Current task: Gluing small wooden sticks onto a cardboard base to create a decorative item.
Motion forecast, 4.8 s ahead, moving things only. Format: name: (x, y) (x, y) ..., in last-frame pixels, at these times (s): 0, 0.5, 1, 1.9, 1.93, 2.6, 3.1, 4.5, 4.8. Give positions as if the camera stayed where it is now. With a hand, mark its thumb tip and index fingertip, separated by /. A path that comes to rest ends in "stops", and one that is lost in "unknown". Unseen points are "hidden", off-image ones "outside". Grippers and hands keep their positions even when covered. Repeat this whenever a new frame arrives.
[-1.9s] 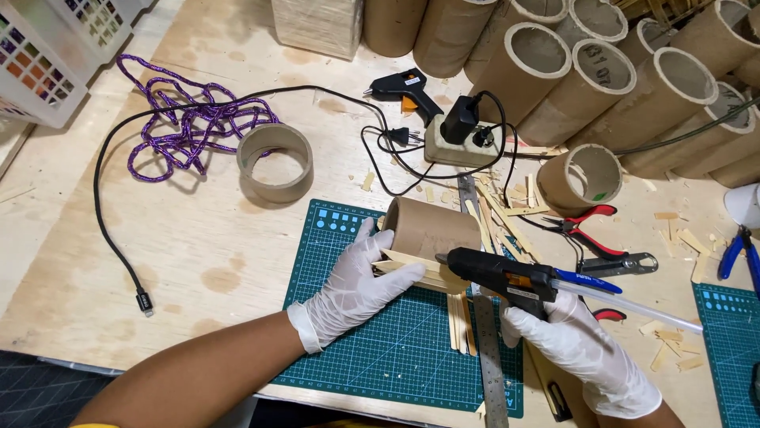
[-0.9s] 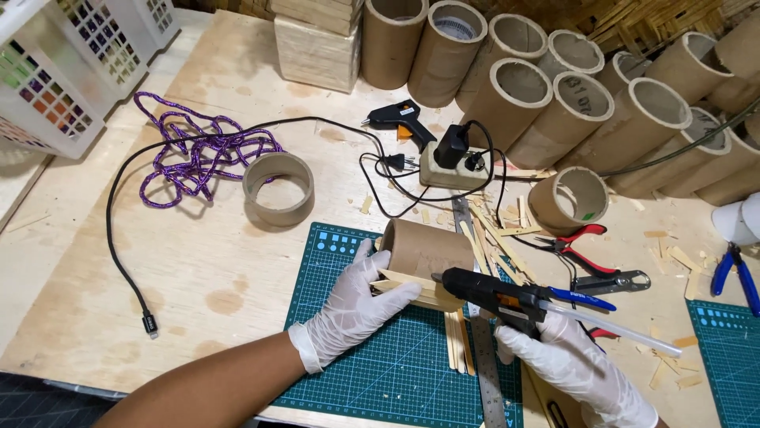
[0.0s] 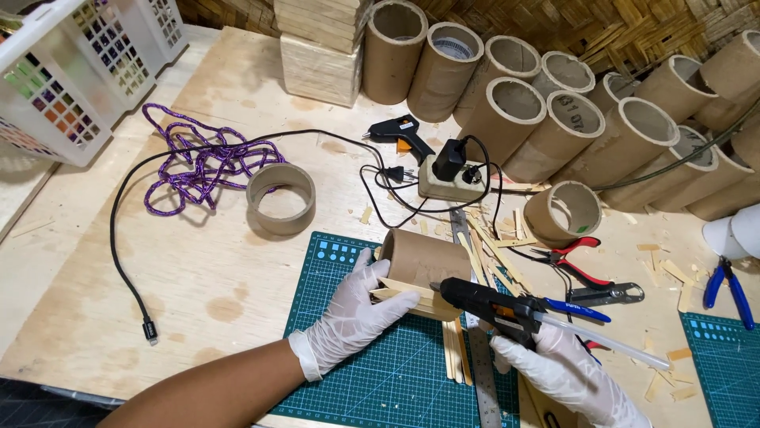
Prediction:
cardboard tube covered with wooden sticks: (423, 272) (422, 272) (423, 271) (425, 266) (426, 267) (421, 262) (415, 259) (420, 266) (419, 267)
black hot glue gun with glue stick: (492, 307) (492, 305) (493, 306) (590, 236) (594, 232) (568, 220) (580, 217) stops
orange-brown wooden stick: (463, 353) (463, 353) (463, 353) (463, 353) (463, 353) (463, 353) (463, 353) (477, 344) (496, 337)
pale wooden stick: hidden hidden hidden hidden hidden hidden hidden (475, 329) (489, 320)
left hand: (414, 296)/(406, 261) (413, 295)/(407, 262) (413, 296)/(407, 261) (417, 293)/(412, 257) (416, 291)/(414, 256) (411, 280)/(411, 253) (406, 276)/(404, 247) (412, 287)/(405, 252) (408, 286)/(402, 253)
right hand: (495, 338)/(480, 321) (494, 337)/(479, 314) (495, 340)/(481, 321) (595, 281)/(605, 241) (600, 269)/(609, 230) (581, 252)/(586, 219) (542, 290)/(530, 269) (479, 351)/(474, 330) (487, 336)/(481, 317)

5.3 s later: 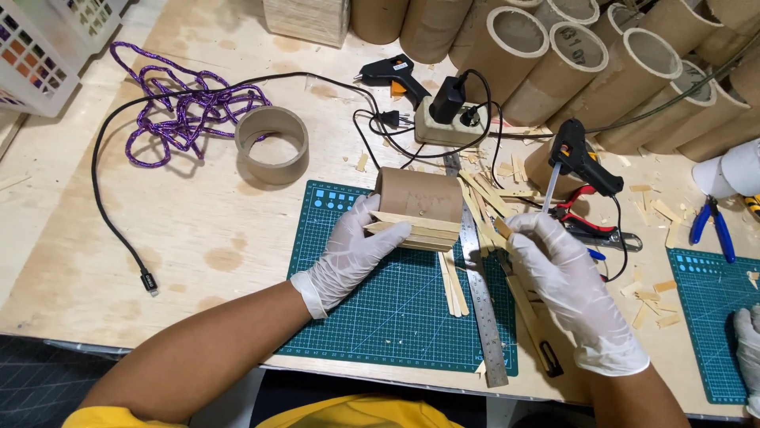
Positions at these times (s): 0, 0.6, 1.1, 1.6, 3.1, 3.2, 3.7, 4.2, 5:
cardboard tube covered with wooden sticks: (418, 208) (420, 209) (421, 209) (420, 210) (415, 204) (403, 198) (392, 183) (361, 160) (386, 171)
orange-brown wooden stick: (454, 272) (409, 272) stops
pale wooden stick: (505, 231) (459, 191) (462, 181) (438, 197) (531, 174) (490, 237) (463, 242) (628, 245) outside
left hand: (408, 227)/(399, 195) (411, 228)/(405, 197) (414, 229)/(406, 202) (415, 228)/(404, 202) (409, 222)/(399, 181) (400, 215)/(387, 176) (394, 200)/(378, 165) (351, 164)/(332, 138) (372, 184)/(357, 142)
right hand: (514, 239)/(505, 227) (487, 213)/(468, 189) (476, 210)/(473, 179) (470, 210)/(467, 196) (532, 195)/(536, 179) (514, 231)/(511, 217) (470, 260)/(474, 246) (579, 237)/(579, 229) outside

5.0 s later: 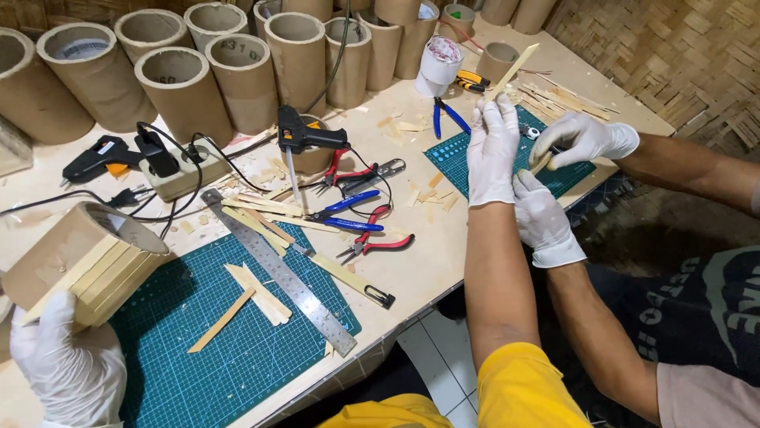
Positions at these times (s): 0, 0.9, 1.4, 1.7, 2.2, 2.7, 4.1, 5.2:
cardboard tube covered with wooden sticks: (89, 264) (107, 265) (103, 265) (104, 265) (102, 264) (100, 273) (123, 271) (131, 272)
pale wooden stick: (511, 74) (512, 81) (516, 80) (516, 80) (536, 55) hidden hidden hidden
pale wooden stick: hidden hidden hidden hidden hidden hidden (248, 295) (249, 255)
pale wooden stick: (266, 294) (266, 294) (266, 294) (266, 294) (266, 294) (266, 294) (238, 273) (209, 292)
left hand: (67, 288)/(32, 260) (86, 288)/(58, 264) (85, 289)/(59, 263) (84, 289)/(59, 263) (84, 287)/(71, 263) (110, 287)/(78, 261) (117, 294)/(97, 266) (117, 302)/(119, 269)
right hand: (486, 103)/(499, 90) (493, 115)/(508, 105) (497, 114)/(510, 105) (497, 114)/(511, 105) (498, 113)/(510, 105) (276, 270)/(274, 257) (279, 322)/(273, 301) (266, 275)/(268, 272)

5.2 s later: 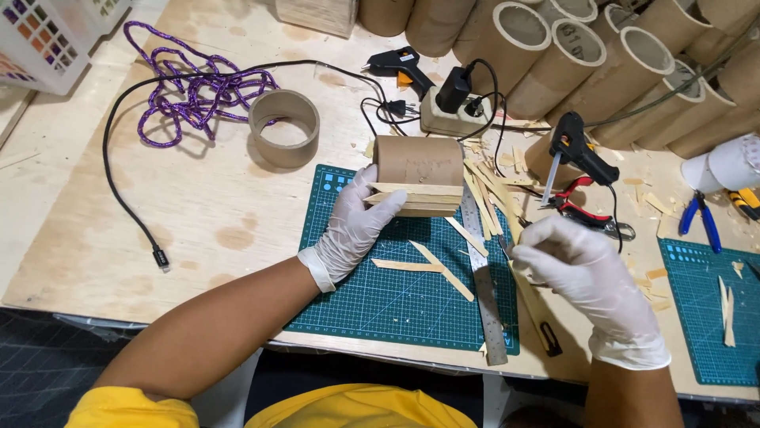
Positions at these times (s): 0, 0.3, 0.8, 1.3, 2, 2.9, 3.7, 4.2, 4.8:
cardboard tube covered with wooden sticks: (418, 176) (427, 186) (432, 196) stops
pale wooden stick: (513, 228) (470, 183) (464, 182) (447, 187) (436, 193) (432, 196) (427, 198) (427, 200) (419, 195)
left hand: (403, 194)/(402, 166) (411, 200)/(415, 177) (412, 213)/(404, 186) (415, 214)/(410, 191) (416, 214)/(414, 191) (418, 213)/(407, 195) (421, 212)/(401, 183) (418, 213)/(405, 192) (412, 201)/(404, 191)
right hand: (516, 255)/(519, 254) (497, 213)/(493, 183) (484, 208)/(479, 182) (479, 209)/(474, 188) (473, 211)/(469, 194) (472, 206)/(463, 195) (473, 204)/(463, 194) (473, 211)/(462, 199) (480, 206)/(458, 194)

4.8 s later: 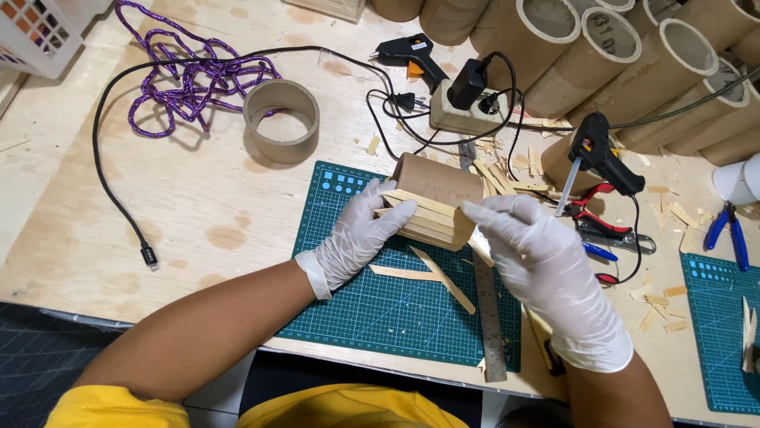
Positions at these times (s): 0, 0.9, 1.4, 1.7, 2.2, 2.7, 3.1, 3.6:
right hand: (490, 220)/(466, 206) (480, 226)/(470, 213) (482, 222)/(480, 206) (474, 225)/(475, 216) (470, 224)/(474, 215) (451, 223)/(447, 205) (456, 223)/(447, 206) (548, 249)/(534, 234)

